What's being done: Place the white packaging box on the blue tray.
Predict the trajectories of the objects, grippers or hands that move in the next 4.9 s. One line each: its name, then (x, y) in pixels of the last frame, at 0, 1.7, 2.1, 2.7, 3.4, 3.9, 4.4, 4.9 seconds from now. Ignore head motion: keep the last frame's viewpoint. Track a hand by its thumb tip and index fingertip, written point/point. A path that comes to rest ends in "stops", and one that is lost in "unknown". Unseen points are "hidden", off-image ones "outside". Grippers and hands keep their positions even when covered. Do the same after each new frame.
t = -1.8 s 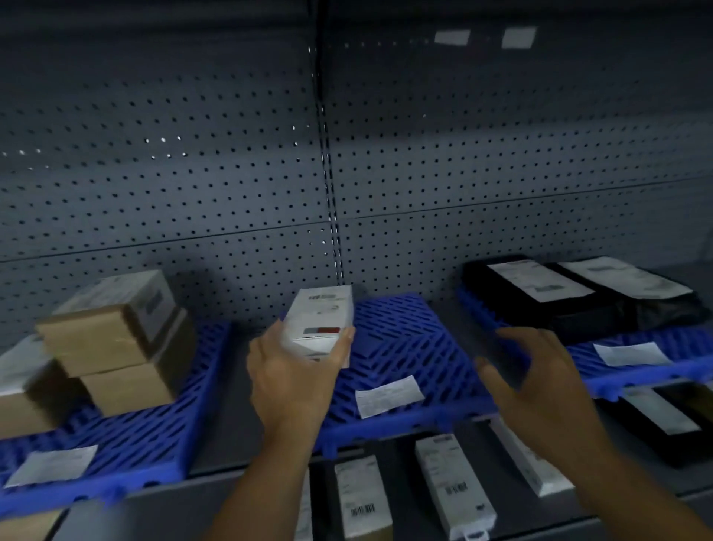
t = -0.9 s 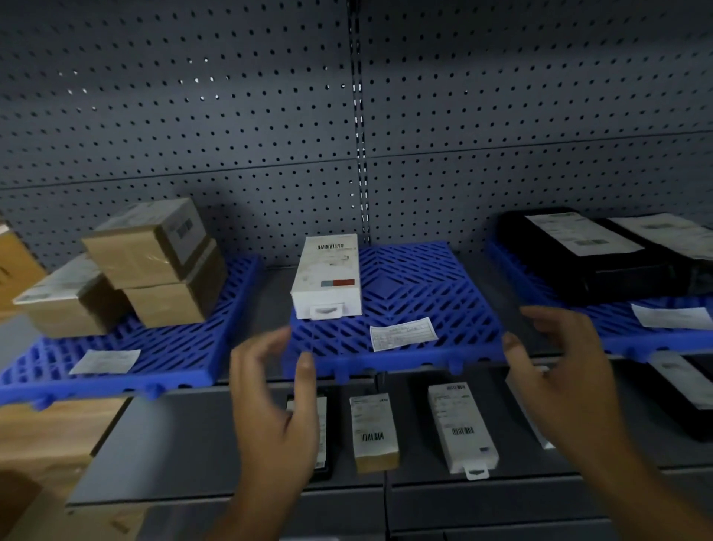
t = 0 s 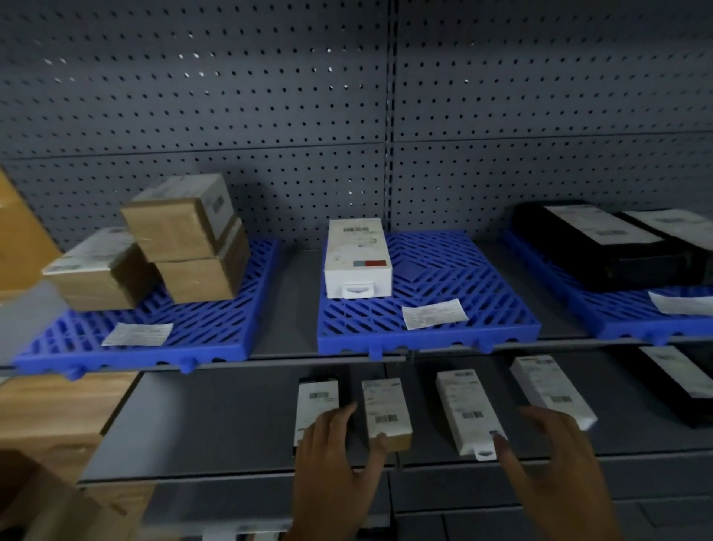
brown cardboard box with white label: (387, 413) (387, 409) (364, 439) (302, 522) (146, 472) outside (48, 220) (85, 209)
white box with hang tab and barcode label: (470, 412) (470, 412) (475, 441) (491, 529) (522, 488) (484, 252) (446, 247) (443, 253)
left hand: (383, 438)/(358, 400) (423, 438)/(389, 396) unknown
right hand: (494, 452)/(514, 416) (462, 461)/(484, 419) unknown

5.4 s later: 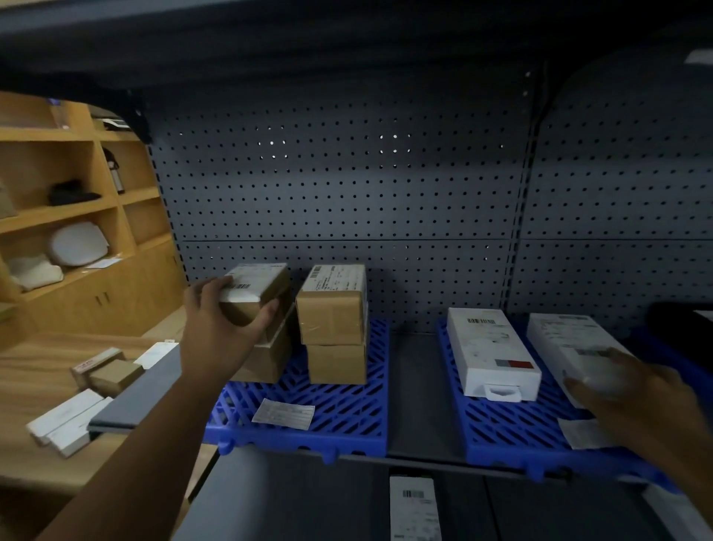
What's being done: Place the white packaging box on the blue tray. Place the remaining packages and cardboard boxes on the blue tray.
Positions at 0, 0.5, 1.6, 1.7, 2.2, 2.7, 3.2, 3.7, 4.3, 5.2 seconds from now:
black box with white label: (414, 508) (414, 508) (414, 508) (414, 508) (414, 508) (414, 508) (414, 508) (428, 510) outside outside
long white box with shipping label: (677, 515) (677, 515) (677, 515) (677, 515) (677, 515) (677, 515) (677, 515) (700, 529) outside outside
left hand: (276, 312)/(229, 278) (282, 330)/(230, 278) (329, 366)/(323, 338) (365, 397)/(364, 375) outside/(492, 538) outside outside/(425, 501) outside/(435, 516) outside outside
right hand: (561, 383)/(600, 358) (563, 378)/(603, 349) (643, 420)/(698, 397) (669, 446)/outside outside outside outside outside outside outside

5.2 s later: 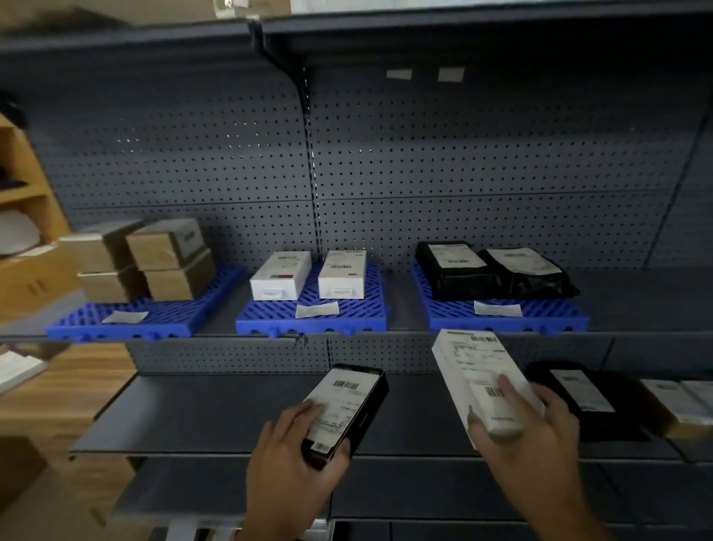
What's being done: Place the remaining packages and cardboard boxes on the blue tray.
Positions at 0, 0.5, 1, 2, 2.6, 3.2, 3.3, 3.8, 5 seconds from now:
black box with white label: (343, 412) (353, 379) (347, 376) (396, 379) (480, 257) (464, 240) (466, 245) (473, 248) (473, 248)
long white box with shipping label: (485, 383) (375, 246) (341, 252) (337, 257) stops
left hand: (349, 448)/(329, 408) (371, 426)/(352, 391) (320, 385)/(320, 374) (385, 390)/(395, 405) (513, 273)/(470, 254) (493, 251)/(453, 241) (500, 254)/(453, 243) (512, 258)/(468, 233) (692, 385)/(652, 366)
right hand: (467, 421)/(495, 376) (355, 263)/(388, 242) (316, 261)/(351, 258) (376, 235)/(413, 227) (556, 257)/(563, 252) (571, 265)/(581, 255) (575, 265)/(583, 254) (631, 265)/(638, 256) outside

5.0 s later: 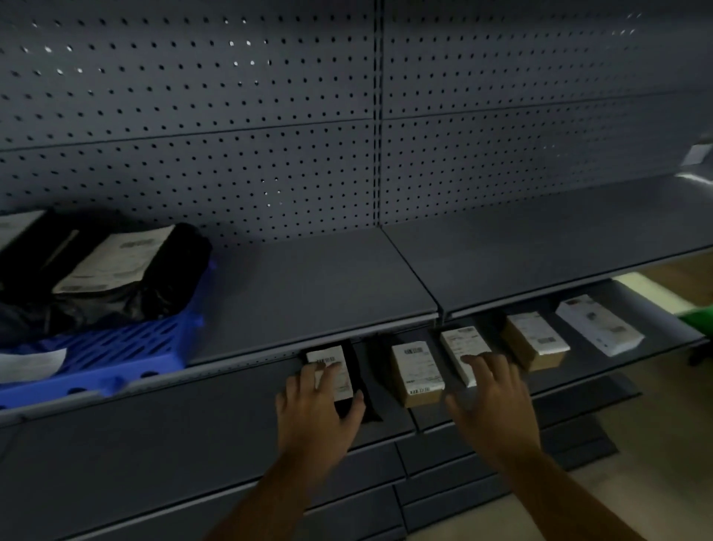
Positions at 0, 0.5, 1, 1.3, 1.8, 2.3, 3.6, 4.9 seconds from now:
black plastic mailer with white label: (336, 379) (336, 379) (337, 388) (305, 411) outside outside hidden (112, 229)
small cardboard box with barcode label: (417, 373) (417, 373) (413, 370) (400, 369) (308, 451) outside hidden hidden
left hand: (360, 392)/(339, 366) (367, 394)/(329, 369) (363, 410)/(330, 375) (337, 438)/(300, 389) outside outside unknown
right hand: (442, 396)/(461, 364) (396, 392)/(417, 355) (400, 404)/(412, 363) (387, 415)/(397, 362) (293, 526)/(289, 429) outside unknown

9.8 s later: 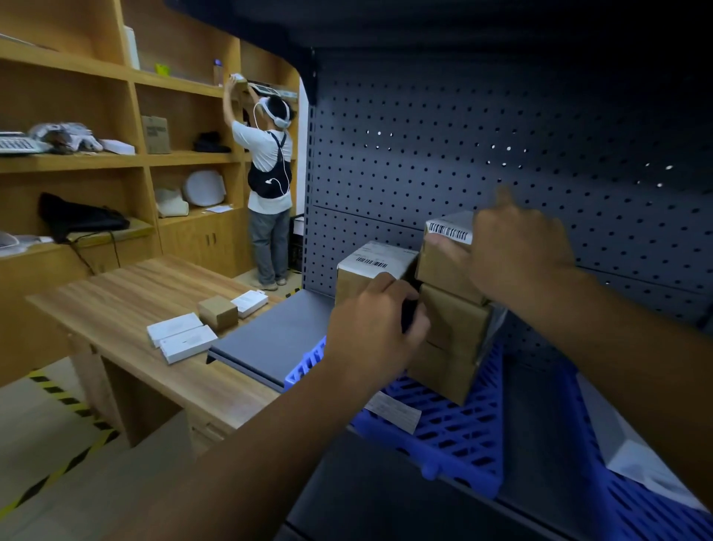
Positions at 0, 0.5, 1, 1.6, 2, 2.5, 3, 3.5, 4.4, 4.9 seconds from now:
small cardboard box with barcode label: (455, 254) (458, 256) (511, 260) (511, 260) hidden hidden hidden hidden hidden hidden
left hand: (422, 303)/(415, 296) (417, 297)/(413, 293) (614, 324)/(605, 311) outside outside unknown
right hand: (427, 237)/(490, 245) (432, 241)/(492, 233) (610, 252)/(661, 250) outside outside unknown

